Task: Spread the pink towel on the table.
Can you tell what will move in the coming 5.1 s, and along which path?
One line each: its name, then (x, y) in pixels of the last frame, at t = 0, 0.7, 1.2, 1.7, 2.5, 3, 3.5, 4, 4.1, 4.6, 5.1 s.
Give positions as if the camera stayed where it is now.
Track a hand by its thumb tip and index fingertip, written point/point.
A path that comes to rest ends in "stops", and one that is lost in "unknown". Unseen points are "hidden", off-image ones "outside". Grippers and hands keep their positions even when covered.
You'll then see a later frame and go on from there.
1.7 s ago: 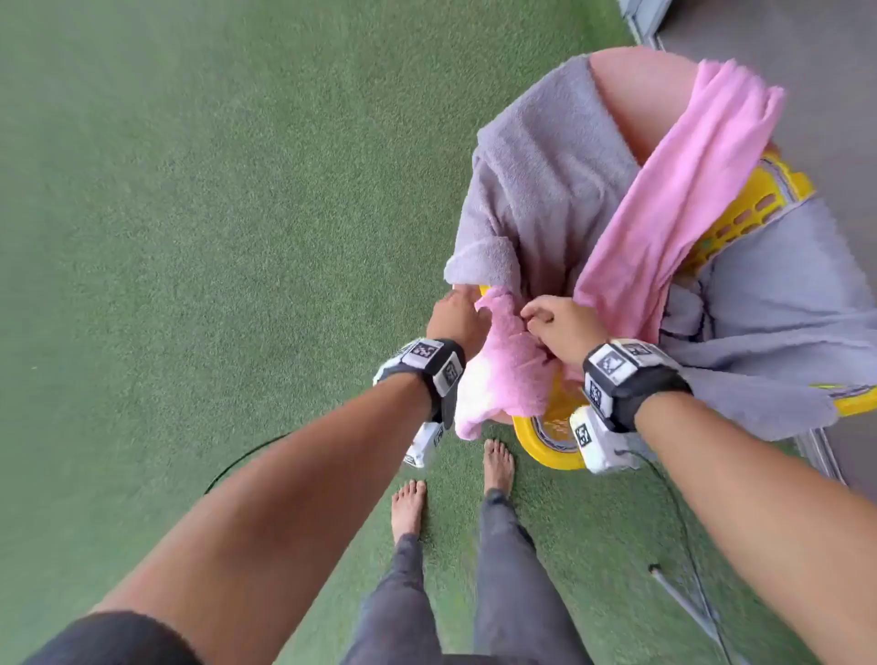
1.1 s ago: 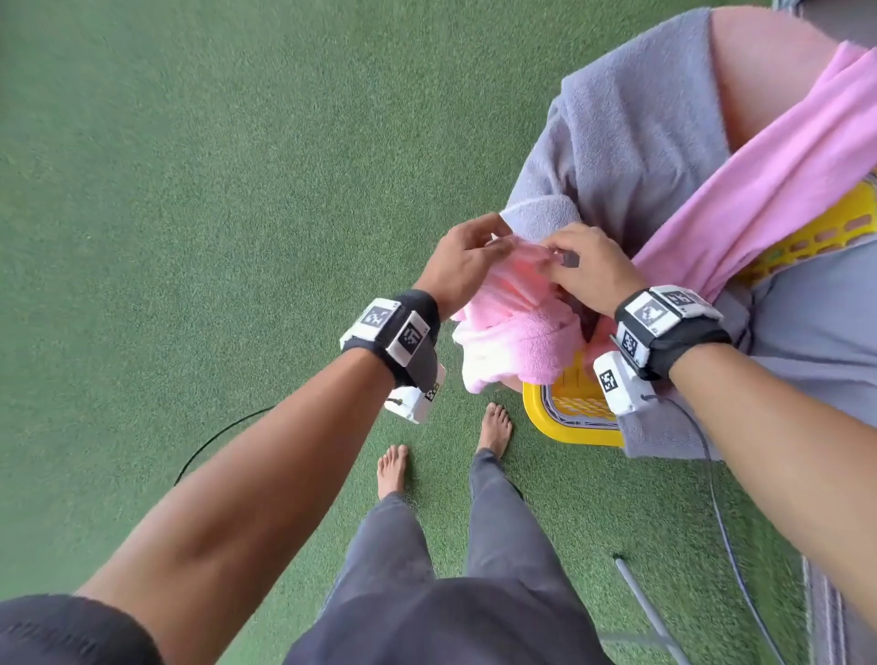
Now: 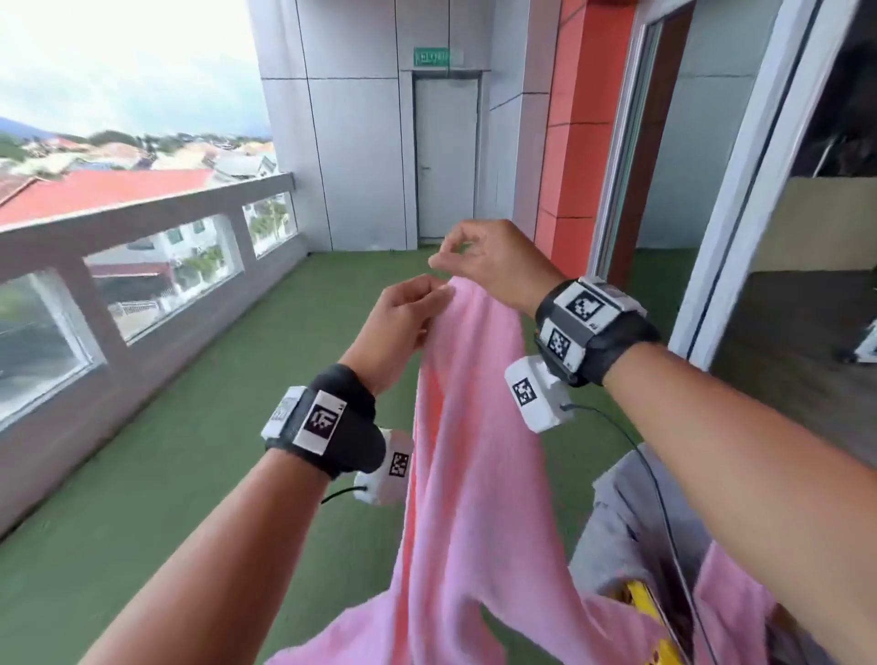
pink towel: (473, 480) outside (477, 660) (485, 614) (497, 594) (492, 600) (506, 575) (496, 580) (498, 575) (513, 572) (517, 574)
left hand: (453, 293)/(447, 312) (456, 536)/(449, 565) (480, 524)/(470, 548) (493, 504)/(467, 536) (471, 452)/(447, 488) (500, 449)/(465, 475) (511, 454)/(482, 488) (503, 442)/(500, 459) (513, 455)/(511, 463) (498, 438)/(499, 446) (516, 453)/(500, 472)
right hand: (425, 263)/(445, 272) (458, 526)/(462, 542) (486, 526)/(489, 552) (538, 442)/(556, 471) (513, 455)/(509, 468) (495, 488)/(500, 503) (561, 405)/(561, 434) (510, 472)/(509, 483) (525, 449)/(525, 467) (535, 444)/(536, 459) (553, 451)/(577, 478)

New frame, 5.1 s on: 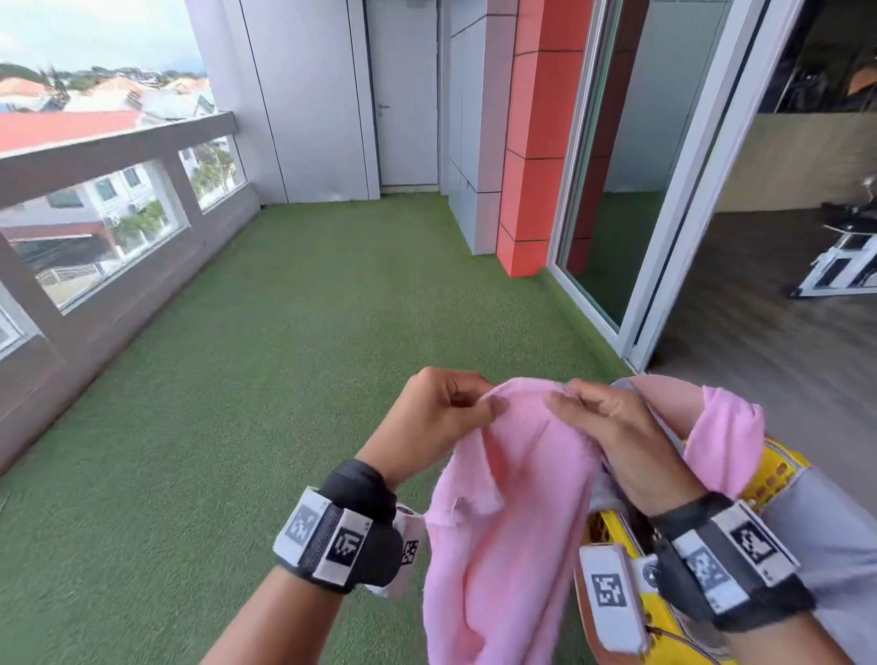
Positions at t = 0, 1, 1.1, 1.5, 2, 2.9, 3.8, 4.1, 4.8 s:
pink towel: (510, 528) (481, 597) (486, 603) (536, 554) (607, 600) outside outside outside hidden
left hand: (504, 403)/(486, 423) (530, 402)/(523, 440) (537, 404)/(523, 445) (513, 417)/(485, 454) (625, 442)/(576, 475) outside outside outside unknown
right hand: (544, 398)/(571, 424) (519, 426)/(509, 412) (529, 429)/(521, 413) (595, 346)/(584, 355) (636, 456)/(635, 489) outside outside outside unknown

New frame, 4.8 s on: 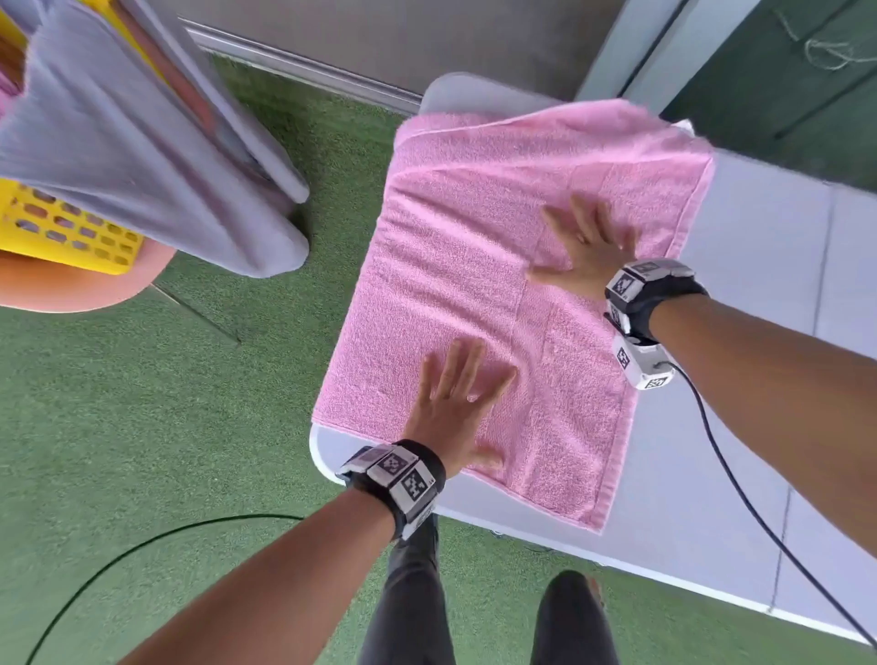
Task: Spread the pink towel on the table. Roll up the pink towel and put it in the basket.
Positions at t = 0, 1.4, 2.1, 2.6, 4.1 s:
pink towel: (500, 302) outside (869, 463) (857, 499) (690, 458)
left hand: (505, 459)/(511, 363) outside outside outside (355, 507)/(404, 461)
right hand: (525, 277)/(540, 211) outside outside outside (527, 549)/(518, 513)

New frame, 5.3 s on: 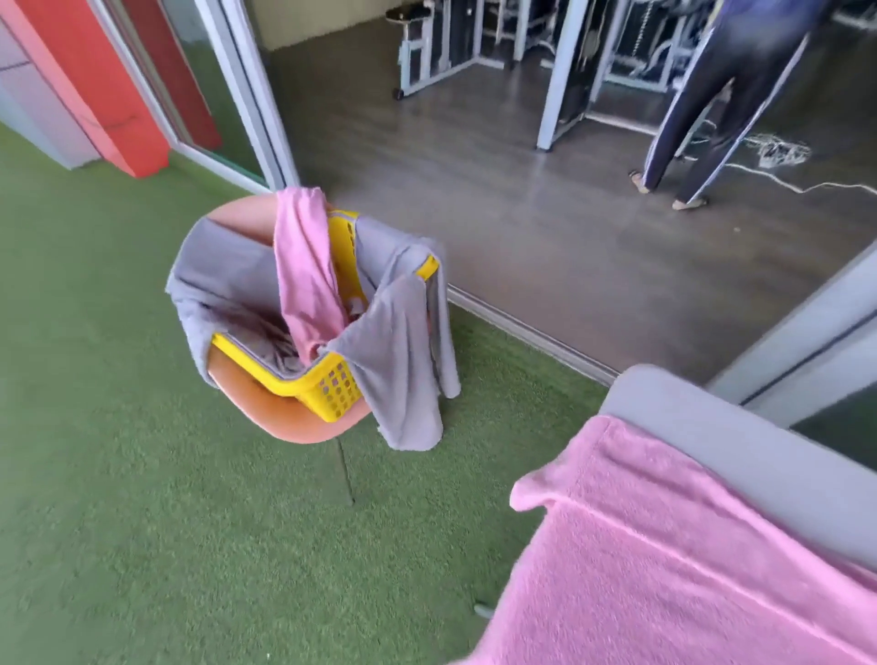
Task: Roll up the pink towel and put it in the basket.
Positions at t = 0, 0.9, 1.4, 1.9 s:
pink towel: (685, 583) (685, 583) (685, 583) outside

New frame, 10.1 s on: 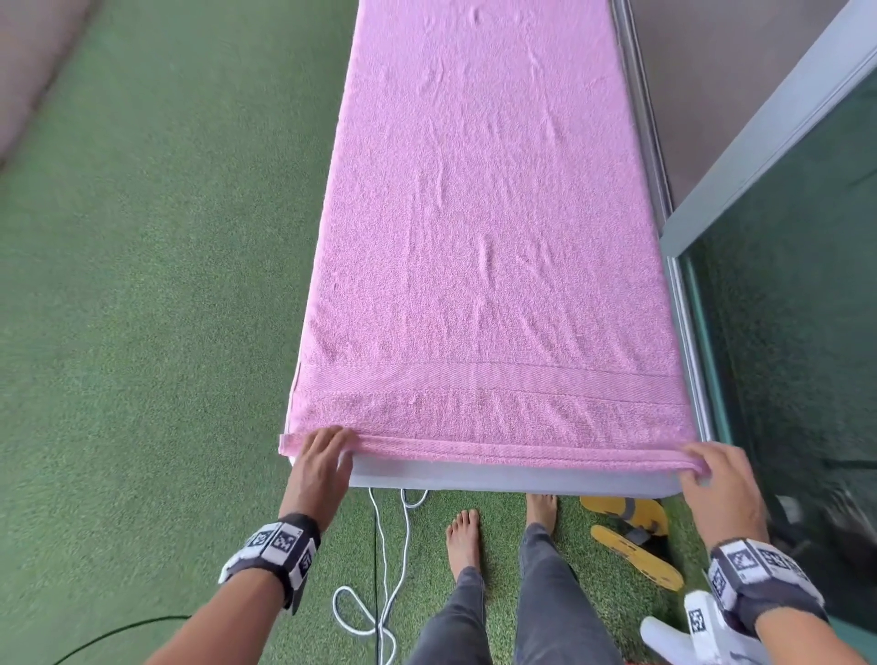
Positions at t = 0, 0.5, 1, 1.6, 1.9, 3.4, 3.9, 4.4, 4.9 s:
pink towel: (486, 206) (489, 209) (488, 209) (489, 213) (487, 217) (490, 207) (490, 211) (491, 208) (489, 225)
left hand: (350, 454)/(353, 440) (321, 431)/(328, 422) (333, 453)/(347, 438) (327, 439)/(343, 413) (334, 426)/(336, 429) (330, 410)/(337, 396) (345, 406)/(348, 417) (347, 424)/(360, 398) (349, 445)/(352, 405)
right hand: (686, 477)/(679, 454) (679, 451)/(671, 447) (673, 468)/(660, 443) (655, 462)/(641, 437) (663, 452)/(652, 446) (660, 426)/(655, 421) (654, 430)/(642, 425) (645, 444)/(639, 410) (632, 462)/(631, 419)

